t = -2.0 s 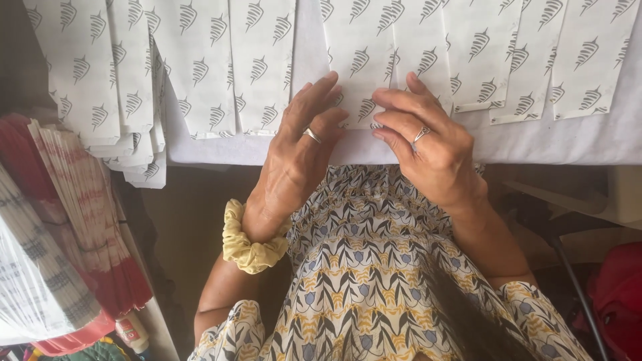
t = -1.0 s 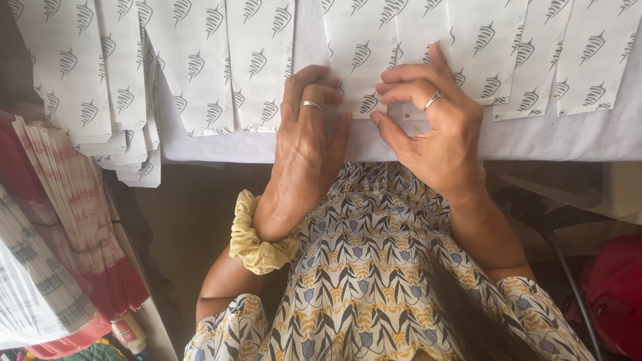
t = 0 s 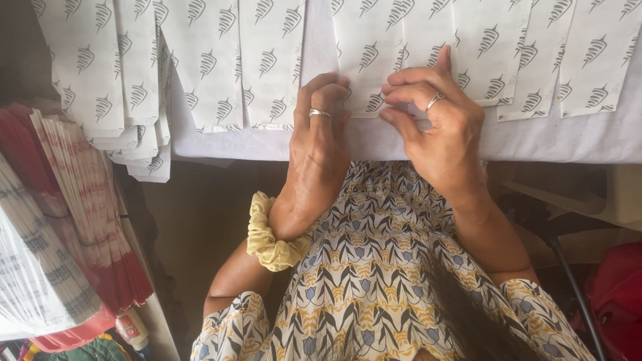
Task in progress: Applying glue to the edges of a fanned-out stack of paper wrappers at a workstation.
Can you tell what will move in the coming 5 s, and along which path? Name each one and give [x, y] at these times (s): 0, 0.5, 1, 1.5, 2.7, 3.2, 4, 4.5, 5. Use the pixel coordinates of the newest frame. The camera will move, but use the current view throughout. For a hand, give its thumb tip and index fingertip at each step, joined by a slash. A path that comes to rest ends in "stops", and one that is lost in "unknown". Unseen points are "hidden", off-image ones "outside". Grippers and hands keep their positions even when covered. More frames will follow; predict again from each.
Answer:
white printed paper wrapper: [369, 54] [379, 53] [395, 48] stops
white printed paper wrapper: [271, 60] [287, 51] [314, 58] [316, 57] [317, 58] [316, 59] [331, 56] [353, 49] [353, 49]
white printed paper wrapper: [206, 62] [206, 62] [206, 62] [206, 62] [206, 62] [206, 62] [230, 57] [273, 64] [283, 60]
left hand: [335, 111]/[344, 92] [332, 101]/[320, 70] [308, 127]/[306, 108] [300, 126]/[300, 110] [299, 114]/[290, 103] [305, 105]/[284, 89] [279, 92]/[267, 65] [266, 123]/[257, 101] [278, 119]/[272, 119]
right hand: [377, 102]/[387, 100] [387, 106]/[389, 90] [334, 123]/[339, 106] [337, 115]/[346, 117] [335, 102]/[345, 95] [342, 103]/[345, 97] [335, 115]/[336, 90] [296, 130]/[297, 108] [300, 121]/[309, 111]

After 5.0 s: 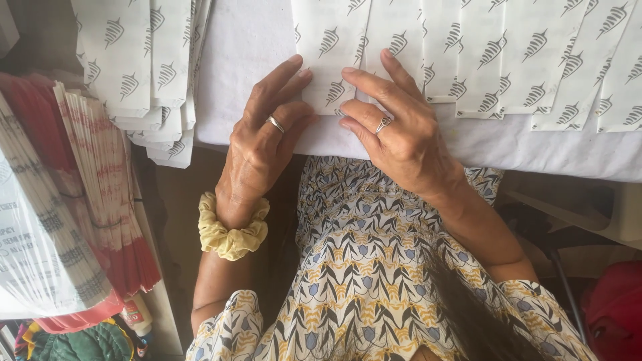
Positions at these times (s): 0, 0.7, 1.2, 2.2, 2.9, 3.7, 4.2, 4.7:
white printed paper wrapper: [329, 52] [329, 52] [328, 53] [330, 47] [346, 37] stops
left hand: [313, 114]/[308, 113] [311, 98]/[302, 103] [311, 100]/[292, 84] [313, 100]/[291, 77] [390, 155]/[378, 141] [371, 135]/[378, 139] [340, 148]/[336, 150] [284, 137]/[310, 142]
right hand: [333, 117]/[346, 107] [343, 94]/[348, 106] [326, 100]/[345, 87] [325, 96]/[345, 87] [441, 154]/[455, 141] [525, 153]/[560, 177] [611, 156]/[599, 173] outside

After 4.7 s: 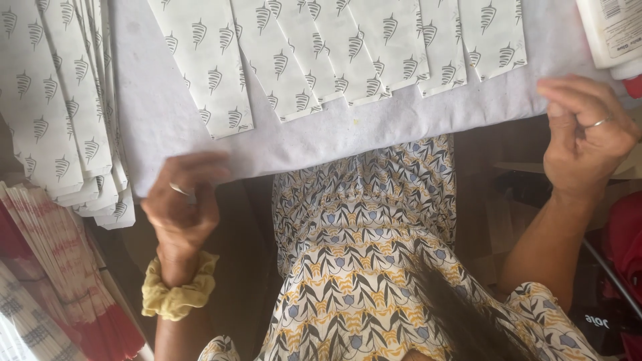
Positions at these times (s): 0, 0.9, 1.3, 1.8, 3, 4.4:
batch of printed paper wrappers: [401, 46] [330, 48] [335, 49] hidden outside outside
left hand: [198, 171]/[219, 168] [293, 13]/outside [324, 13]/outside [257, 2]/outside outside outside

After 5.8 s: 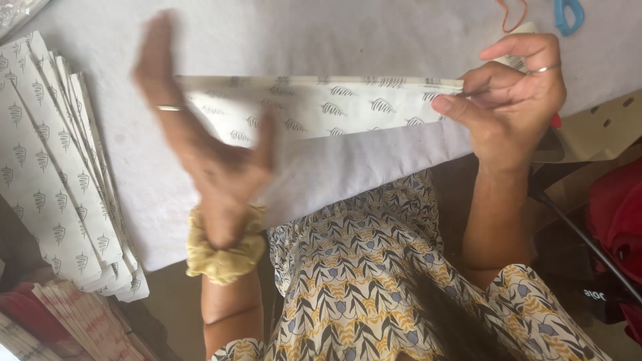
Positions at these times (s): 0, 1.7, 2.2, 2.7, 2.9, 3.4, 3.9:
white printed paper wrapper: hidden hidden [115, 137] [249, 122] [247, 129] [242, 142] [326, 114]
white printed paper wrapper: hidden hidden hidden hidden hidden [180, 144] [186, 162]
left hand: [272, 97]/[175, 41] [19, 91]/[38, 87] [120, 155]/[36, 154] [274, 102]/[209, 87] [253, 165]/[225, 101] [202, 155]/[177, 136] [347, 171]/[343, 153]

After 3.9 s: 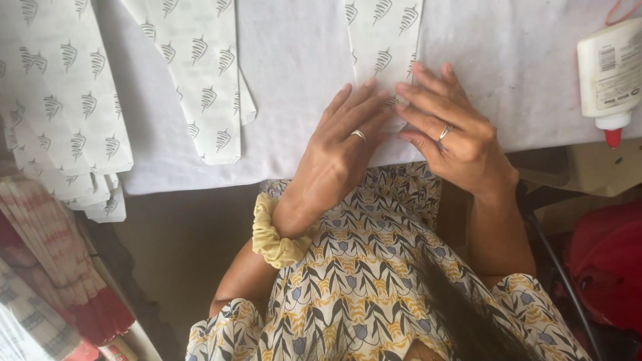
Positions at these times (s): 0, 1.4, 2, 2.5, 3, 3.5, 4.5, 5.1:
white printed paper wrapper: [384, 58] [384, 64] [424, 53] [468, 33] [469, 39] [469, 39] [482, 39] [483, 29]
white printed paper wrapper: [204, 72] [204, 72] [202, 65] [386, 39] [390, 47] [391, 48] [410, 41] [416, 47]
white printed paper wrapper: [152, 30] [152, 30] [152, 30] [152, 30] [152, 30] [152, 30] [152, 30] [183, 35]
left hand: [382, 134]/[388, 110] [379, 129]/[384, 119] [256, 128]/[264, 87] [396, 104]/[404, 65] [386, 144]/[388, 130] [386, 135]/[385, 133] [393, 110]/[413, 86] [235, 94]/[244, 53]
right hand: [395, 131]/[396, 107] [400, 122]/[409, 122] [421, 117]/[418, 102] [451, 102]/[448, 93] [394, 144]/[403, 129] [401, 126]/[405, 132] [459, 102]/[463, 81] [419, 107]/[424, 86]

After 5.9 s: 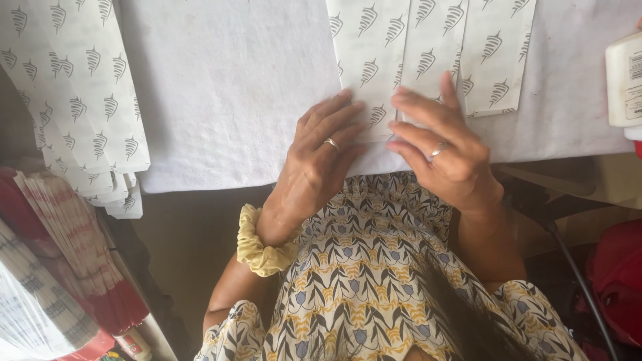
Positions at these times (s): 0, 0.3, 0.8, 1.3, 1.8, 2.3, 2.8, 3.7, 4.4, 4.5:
white printed paper wrapper: hidden hidden hidden hidden [298, 70] [307, 76] [306, 76] [308, 77] stops
white printed paper wrapper: hidden hidden hidden hidden [167, 86] [167, 86] [167, 86] [167, 86] [167, 86] [188, 72]
left hand: [366, 144]/[365, 122] [368, 141]/[368, 130] [369, 127]/[367, 118] [171, 96]/[149, 100] [293, 102]/[312, 67] [315, 99]/[318, 65] [324, 102]/[319, 68] [316, 144]/[311, 144] [261, 87]/[239, 78] [260, 58]/[178, 32]
right hand: [387, 138]/[394, 126] [383, 136]/[392, 129] [384, 123]/[391, 125] [391, 120]/[381, 110] [390, 122]/[381, 110] [393, 123]/[380, 114] [327, 148]/[330, 136] [327, 134]/[334, 141] [332, 131]/[321, 122] [332, 131]/[321, 122]

